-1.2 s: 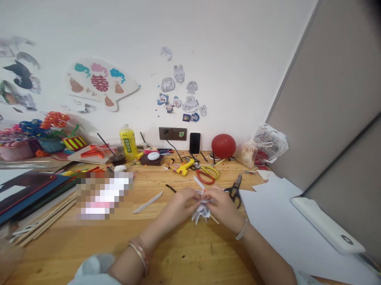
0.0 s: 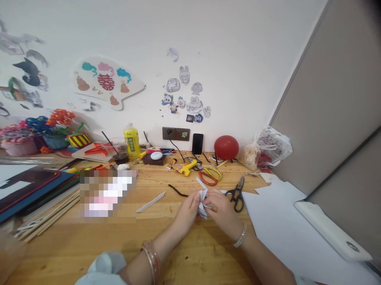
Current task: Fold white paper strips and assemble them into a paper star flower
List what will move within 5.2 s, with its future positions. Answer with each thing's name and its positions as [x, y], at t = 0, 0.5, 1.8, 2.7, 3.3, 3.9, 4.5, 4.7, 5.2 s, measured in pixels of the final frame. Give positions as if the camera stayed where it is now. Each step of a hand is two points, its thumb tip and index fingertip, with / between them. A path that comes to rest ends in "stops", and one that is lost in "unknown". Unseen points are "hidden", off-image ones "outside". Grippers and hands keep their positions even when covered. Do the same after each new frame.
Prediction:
white paper star flower: [203, 204] [202, 201] [199, 208] [204, 198] [200, 206] [197, 208] [199, 210] [199, 209] [192, 197]
short wooden stick: [219, 219] [219, 219] [219, 219] [219, 219] [219, 219] [219, 219] [219, 219] [219, 219] [208, 203]
left hand: [201, 193]/[206, 196] [201, 192]/[205, 190] [200, 192]/[199, 196] [200, 199]/[196, 199] [202, 213]/[200, 204] [201, 214]/[197, 209] [195, 211]/[200, 210] [196, 212]/[200, 212] [187, 201]/[188, 202]
right hand: [206, 204]/[203, 209] [206, 201]/[201, 204] [206, 204]/[199, 203] [207, 201]/[206, 189] [200, 211]/[198, 201] [200, 213]/[194, 205] [230, 188]/[226, 187] [223, 193]/[219, 192] [211, 211]/[212, 212]

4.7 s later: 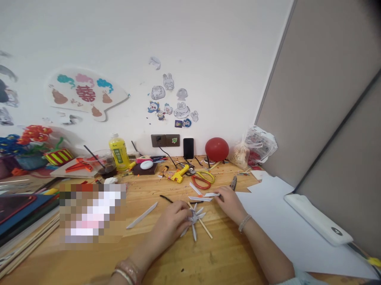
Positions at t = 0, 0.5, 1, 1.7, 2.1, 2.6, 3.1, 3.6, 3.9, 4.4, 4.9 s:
white paper star flower: [193, 216] [185, 204] [187, 206] [188, 211] [189, 211] [188, 210] [190, 204] [189, 210] [186, 214] [187, 212] [191, 216]
short wooden stick: [201, 222] [196, 212] [183, 212] [181, 214] hidden hidden hidden hidden [187, 215] [200, 202] [195, 208]
black pipe cleaner: [167, 199] [167, 199] [167, 199] [167, 199] [167, 199] [167, 199] [167, 199] [167, 199] [167, 199] [167, 199] [178, 200]
left hand: [190, 220]/[194, 219] [180, 210]/[182, 210] [182, 210]/[185, 207] [186, 212]/[188, 215] [188, 214]/[189, 219] [186, 214]/[191, 217] [186, 214]/[188, 217] [187, 215]/[187, 218] [186, 219]/[181, 205] [189, 218]/[191, 205] [193, 223]/[196, 213]
right hand: [217, 196]/[212, 195] [206, 216]/[207, 218] [199, 208]/[196, 212] [193, 210]/[190, 212] [191, 212]/[190, 214] [192, 212]/[189, 216] [195, 213]/[191, 218] [193, 214]/[191, 218] [198, 211]/[194, 213] [208, 202]/[203, 200] [197, 210]/[196, 215]

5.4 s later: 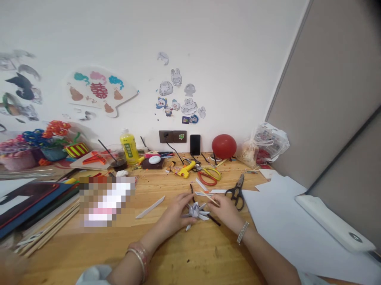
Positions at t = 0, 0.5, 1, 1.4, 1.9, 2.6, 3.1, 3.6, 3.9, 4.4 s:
white paper star flower: [196, 212] [192, 212] [195, 201] [202, 207] [200, 221] [201, 217] [201, 216] [203, 215] [203, 208] [205, 206]
black pipe cleaner: [207, 215] [193, 191] stops
left hand: [194, 219]/[196, 197] [186, 216]/[189, 200] [197, 211]/[193, 193] [201, 218]/[198, 209] [197, 205]/[199, 204] [197, 206]/[202, 206] [197, 206]/[200, 207] [199, 206]/[201, 206] [195, 212]/[201, 214] [200, 232]/[209, 223]
right hand: [208, 203]/[207, 206] [217, 200]/[210, 199] [200, 201]/[200, 202] [204, 199]/[205, 203] [199, 210]/[201, 218] [202, 207]/[200, 207] [201, 206]/[199, 206] [201, 205]/[201, 206] [206, 204]/[205, 200] [214, 203]/[209, 206]

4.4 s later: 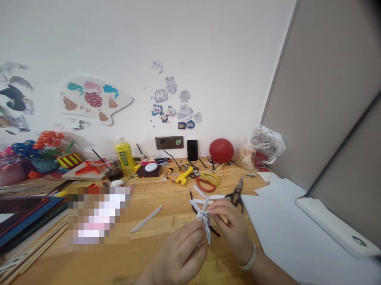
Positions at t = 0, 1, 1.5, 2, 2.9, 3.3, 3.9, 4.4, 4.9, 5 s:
white paper star flower: [203, 216] [200, 227] [199, 229] [198, 229] [200, 230] [200, 229] [199, 229] [200, 234] stops
left hand: [198, 245]/[208, 235] [197, 216]/[196, 216] [198, 219]/[197, 218] [199, 220]/[196, 222] [198, 216]/[199, 220] [197, 216]/[198, 220] [197, 220]/[201, 219] [196, 225]/[197, 227] [196, 224]/[198, 222] [196, 224]/[198, 223]
right hand: [213, 212]/[207, 216] [201, 217]/[199, 215] [202, 218]/[202, 217] [203, 219]/[202, 219] [201, 219]/[199, 215] [201, 218]/[200, 217] [202, 219]/[204, 220] [201, 226]/[202, 222] stops

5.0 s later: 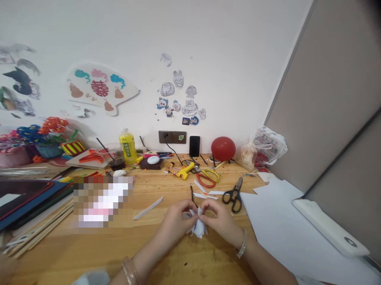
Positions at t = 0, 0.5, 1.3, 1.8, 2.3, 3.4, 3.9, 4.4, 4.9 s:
left hand: [196, 216]/[198, 215] [199, 216]/[199, 215] [198, 214]/[199, 218] [197, 213]/[197, 221] [196, 214]/[196, 221] [196, 221]/[197, 222] [197, 214]/[196, 212] [197, 201]/[205, 203] unknown

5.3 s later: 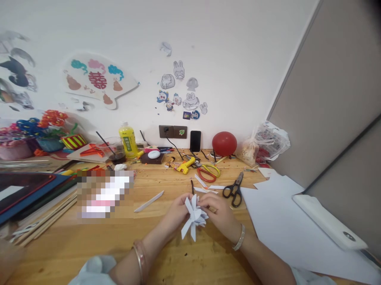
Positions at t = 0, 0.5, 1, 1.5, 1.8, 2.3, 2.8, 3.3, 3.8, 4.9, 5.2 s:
white paper star flower: [195, 215] [197, 214] [195, 213] [196, 213] [196, 212] [195, 211] [191, 208] [195, 213] [194, 210] [195, 207] [196, 211]
left hand: [200, 205]/[196, 205] [198, 202]/[195, 204] [198, 200]/[195, 201] [200, 201]/[194, 204] [199, 201]/[194, 203] [197, 200]/[192, 202] [193, 200]/[191, 200] [197, 199]/[196, 202] [196, 197]/[195, 201] [192, 192]/[192, 195] [194, 196]/[193, 197]
right hand: [199, 206]/[196, 209] [201, 204]/[197, 210] [197, 206]/[197, 205] [197, 206]/[200, 208] [198, 204]/[199, 208] [202, 204]/[195, 203] [202, 209]/[194, 203] [204, 206]/[195, 207] [202, 204]/[197, 209] [205, 203]/[200, 198] [205, 210]/[198, 203]

